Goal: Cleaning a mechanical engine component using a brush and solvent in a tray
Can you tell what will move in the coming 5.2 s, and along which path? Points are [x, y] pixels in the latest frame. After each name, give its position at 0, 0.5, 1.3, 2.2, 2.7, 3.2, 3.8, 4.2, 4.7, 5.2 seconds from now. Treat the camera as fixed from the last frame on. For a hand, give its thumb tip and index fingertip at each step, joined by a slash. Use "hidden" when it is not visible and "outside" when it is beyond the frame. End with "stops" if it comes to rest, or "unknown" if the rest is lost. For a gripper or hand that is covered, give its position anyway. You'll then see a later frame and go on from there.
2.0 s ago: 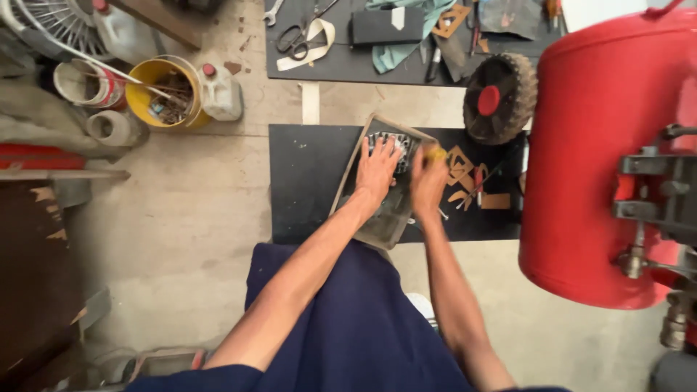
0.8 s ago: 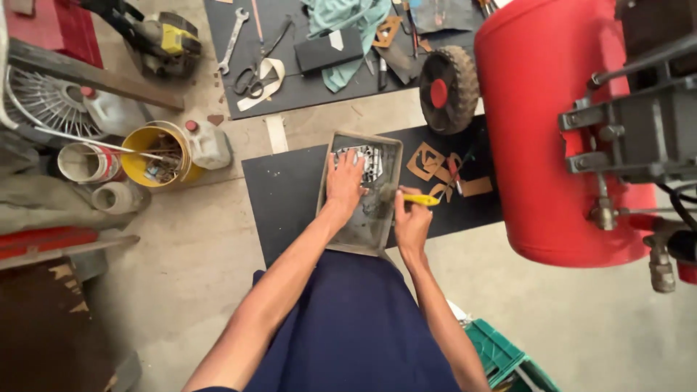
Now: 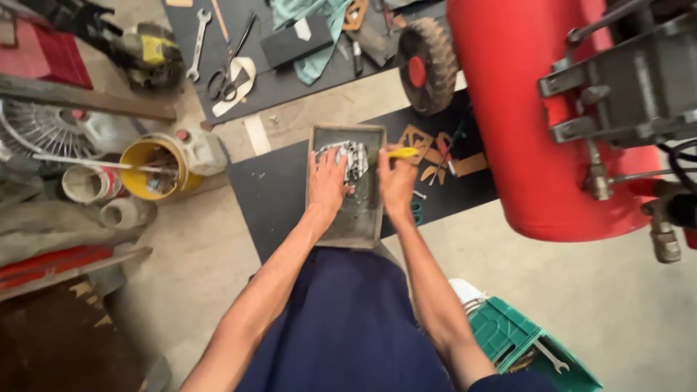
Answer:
yellow-handled brush: [396, 154] [363, 146] [366, 137] [370, 151] [353, 157] [352, 171] [358, 165] [359, 140] [361, 176] [384, 196]
finned metal cylinder head: [343, 163] [338, 164] [344, 166] [340, 166] [333, 165] [332, 165] [338, 162] [338, 166] [338, 166] [329, 175]
left hand: [350, 190]/[344, 160] [353, 195]/[339, 153] [359, 192]/[346, 155] [357, 196]/[345, 157] [343, 172]/[339, 157] [335, 168]/[335, 157] [346, 172]/[340, 151] [353, 194]/[344, 155] [349, 184]/[342, 157] [347, 189]/[330, 159]
right hand: [384, 150]/[384, 147] [354, 150]/[355, 146] [354, 143]/[352, 138] [357, 149]/[359, 147] [345, 160]/[347, 156] [342, 171]/[346, 167] [347, 167]/[350, 163] [349, 143]/[355, 142] [350, 173]/[356, 169] [371, 194]/[372, 190]

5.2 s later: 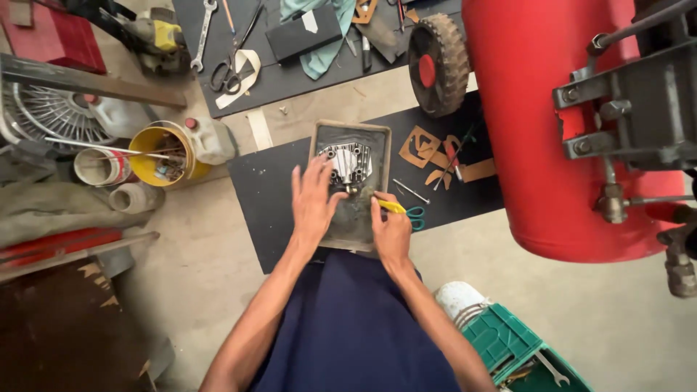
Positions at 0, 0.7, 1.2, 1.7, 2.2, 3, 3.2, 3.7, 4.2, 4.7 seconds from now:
yellow-handled brush: [386, 204] [349, 229] [368, 231] [375, 198] [359, 190] [347, 182] [349, 181] [348, 176] [350, 177] [367, 183]
finned metal cylinder head: [347, 163] [347, 163] [347, 163] [347, 163] [317, 192] stops
gray rectangular tray: [348, 186] [323, 195] [314, 190] [307, 197] stops
left hand: [348, 194]/[332, 162] [269, 192]/[284, 177] [264, 174]/[281, 161] [304, 196]/[293, 171] [311, 223]/[318, 176] [329, 219]/[319, 178] [329, 219]/[321, 180] [331, 221]/[323, 181] [332, 219]/[324, 181] [322, 218]/[326, 191]
right hand: [372, 201]/[374, 197] [336, 232]/[335, 226] [355, 225]/[358, 217] [361, 192]/[363, 187] [349, 188]/[351, 180] [337, 183]/[333, 177] [341, 186]/[339, 182] [340, 181]/[339, 178] [345, 185]/[343, 180] [351, 186]/[353, 176]

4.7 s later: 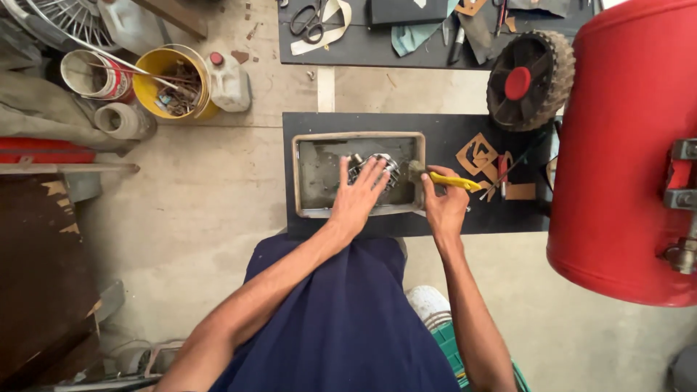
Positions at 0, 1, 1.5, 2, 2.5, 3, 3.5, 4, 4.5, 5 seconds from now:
yellow-handled brush: [443, 179] [381, 148] [400, 159] [422, 152] [409, 145] [417, 147] [396, 158] [396, 173] [399, 170] [432, 176]
left hand: [374, 200]/[388, 174] [384, 207]/[387, 188] stops
right hand: [425, 177]/[429, 167] [375, 158]/[372, 158] [384, 162]/[381, 157] [403, 157]/[406, 151] [392, 151]/[394, 144] [402, 157]/[410, 157] [379, 160]/[381, 153] [380, 178]/[380, 171] [382, 173]/[382, 168] [412, 176]/[415, 169]

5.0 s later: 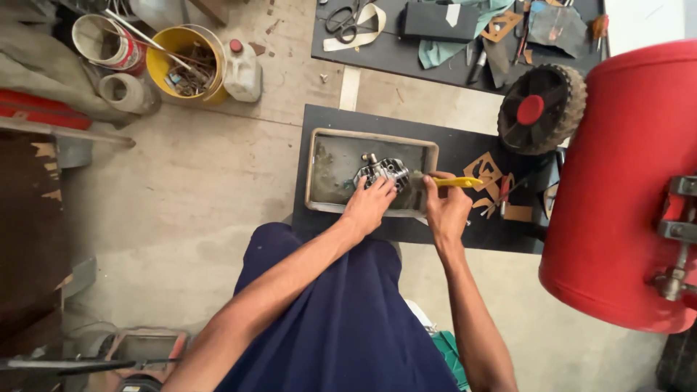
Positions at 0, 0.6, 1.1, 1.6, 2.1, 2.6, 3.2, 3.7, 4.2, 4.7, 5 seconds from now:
yellow-handled brush: [445, 182] [420, 201] [421, 190] [434, 203] [408, 224] [423, 195] [410, 173] [411, 157] [402, 157] [388, 140] [395, 144]
left hand: [378, 207]/[395, 192] [380, 192]/[392, 189] [379, 193]/[390, 192] [376, 191]/[389, 189] [382, 188]/[387, 190] [387, 197]/[398, 192] [386, 204]/[391, 196] stops
right hand: [426, 179]/[430, 173] [403, 197]/[408, 194] [406, 187]/[410, 183] [418, 201]/[422, 197] [396, 214]/[395, 209] [409, 188]/[414, 185] [395, 172]/[397, 167] [390, 165]/[404, 171] [387, 159]/[394, 163] [383, 157]/[390, 153] [378, 156]/[392, 160]

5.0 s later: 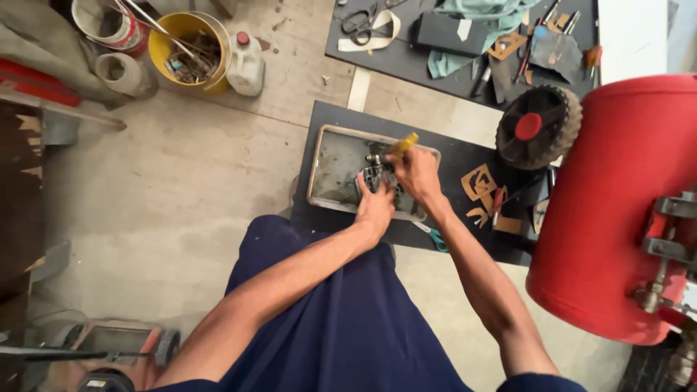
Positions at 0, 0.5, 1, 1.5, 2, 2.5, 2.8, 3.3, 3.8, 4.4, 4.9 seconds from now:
yellow-handled brush: [401, 147] [414, 147] [387, 170] [374, 167] [450, 212] [393, 201] [394, 194] [402, 204] [402, 213] [426, 219] [400, 207]
left hand: [386, 207]/[389, 203] [387, 209]/[390, 201] [390, 219]/[389, 207] [392, 223]/[389, 207] [365, 184]/[396, 168] [379, 178]/[383, 175] [385, 172]/[382, 173] stops
right hand: [384, 157]/[396, 162] [398, 156]/[408, 158] [371, 179]/[370, 175] [370, 175]/[369, 172] [426, 202]/[428, 198] [375, 192]/[378, 187] [375, 186]/[377, 182] [384, 207]/[388, 201] [385, 207]/[388, 202] [407, 209]/[410, 210] [385, 204]/[387, 195]

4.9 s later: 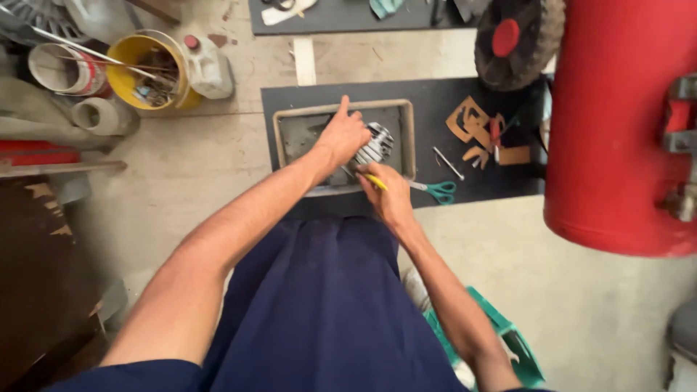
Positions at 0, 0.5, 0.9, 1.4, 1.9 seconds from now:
yellow-handled brush: [372, 179] [429, 137] [418, 124] [406, 117] [406, 117]
left hand: [362, 137]/[360, 142] [359, 147]/[370, 129] [253, 160]/[249, 141] [225, 137]/[212, 118] outside
right hand: [360, 178]/[359, 168] [406, 148]/[421, 147] [402, 139]/[425, 130] [449, 180]/[464, 167] outside

